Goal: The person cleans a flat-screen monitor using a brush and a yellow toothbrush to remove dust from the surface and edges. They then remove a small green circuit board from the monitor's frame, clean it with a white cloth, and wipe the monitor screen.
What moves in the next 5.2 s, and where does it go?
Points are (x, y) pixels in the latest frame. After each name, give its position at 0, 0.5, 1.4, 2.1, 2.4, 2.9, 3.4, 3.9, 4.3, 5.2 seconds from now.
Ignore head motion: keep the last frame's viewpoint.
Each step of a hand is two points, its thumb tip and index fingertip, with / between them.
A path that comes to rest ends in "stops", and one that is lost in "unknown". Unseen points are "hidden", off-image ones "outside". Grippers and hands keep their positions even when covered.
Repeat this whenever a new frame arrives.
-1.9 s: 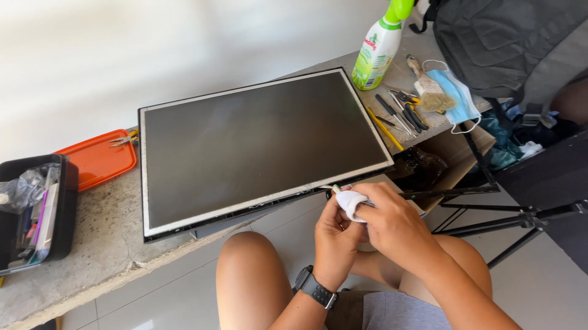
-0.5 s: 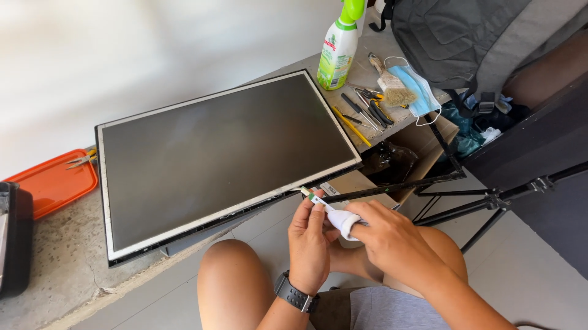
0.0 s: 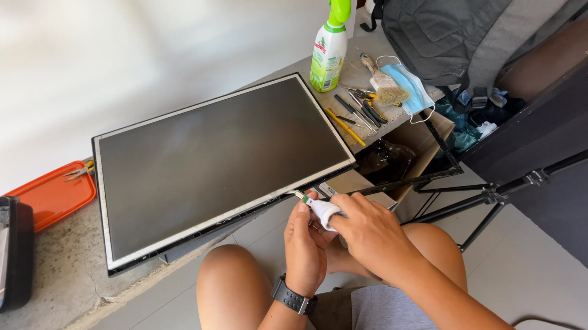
white cloth: (326, 213) (395, 238) (374, 244) (361, 244) (373, 249) (331, 220) (310, 195) (322, 194) (305, 197) (337, 191)
small green circuit board with white label: (314, 205) (327, 212) (332, 208) (329, 210) (330, 211) (315, 204) (317, 209) (319, 213) (315, 212) (307, 212)
left hand: (308, 208)/(317, 195) (317, 208)/(317, 198) (318, 207)/(319, 200) (336, 212)/(336, 214) (339, 214)/(338, 216) (326, 209)/(327, 202) (320, 212)/(327, 207) (318, 209)/(323, 212) (313, 212)/(319, 218) (306, 229)/(289, 210)
right hand: (341, 226)/(337, 222) (393, 242)/(383, 223) (371, 242)/(369, 232) (356, 251)/(359, 233) (366, 254)/(370, 233) (332, 229)/(331, 214) (309, 202)/(310, 199) (317, 198)/(335, 202) (312, 204)/(321, 204) (347, 200)/(336, 184)

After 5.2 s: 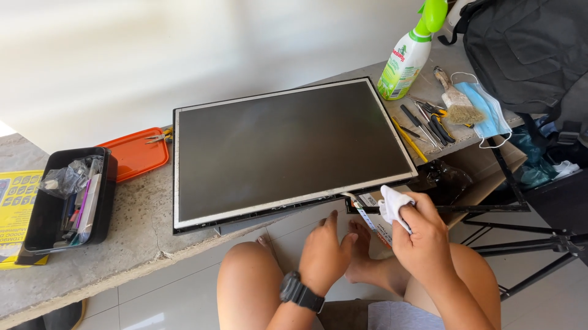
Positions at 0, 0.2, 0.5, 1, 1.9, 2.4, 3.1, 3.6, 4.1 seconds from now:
white cloth: (394, 204) (413, 177) (300, 196) (348, 189) (180, 227) (170, 163) (177, 168) (231, 161) (172, 117)
left hand: (351, 235)/(336, 213) (296, 216)/(304, 216) (212, 210)/(165, 206) (233, 211)/(172, 206) (148, 240)/(164, 217) (187, 219)/(174, 210) (185, 219)/(171, 208) (182, 218)/(168, 208) (183, 220)/(175, 208)
right hand: (403, 216)/(394, 197) (422, 197)/(408, 187) (315, 208)/(311, 211) (357, 201)/(351, 204) (176, 250)/(194, 228) (164, 181)/(180, 170) (168, 153)/(181, 166) (215, 141)/(208, 146) (167, 133)/(175, 124)

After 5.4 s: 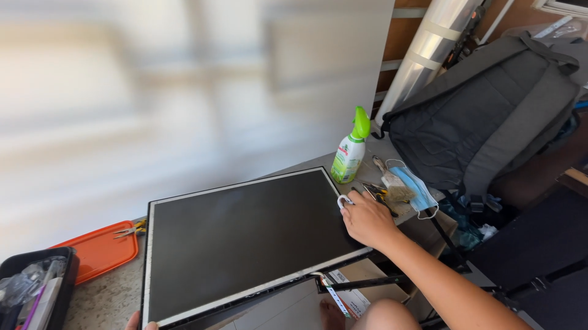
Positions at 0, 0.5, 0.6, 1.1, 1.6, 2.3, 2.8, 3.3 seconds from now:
white cloth: (345, 202) (395, 279) (411, 279) (349, 237) (322, 231) (349, 231) (425, 154) (374, 171)
right hand: (345, 213)/(352, 215) (394, 261)/(388, 280) (416, 248)/(389, 255) (357, 244)/(348, 244) (338, 241)/(333, 244) (352, 235)/(348, 236) (429, 153)/(434, 154) (364, 204)/(366, 200)

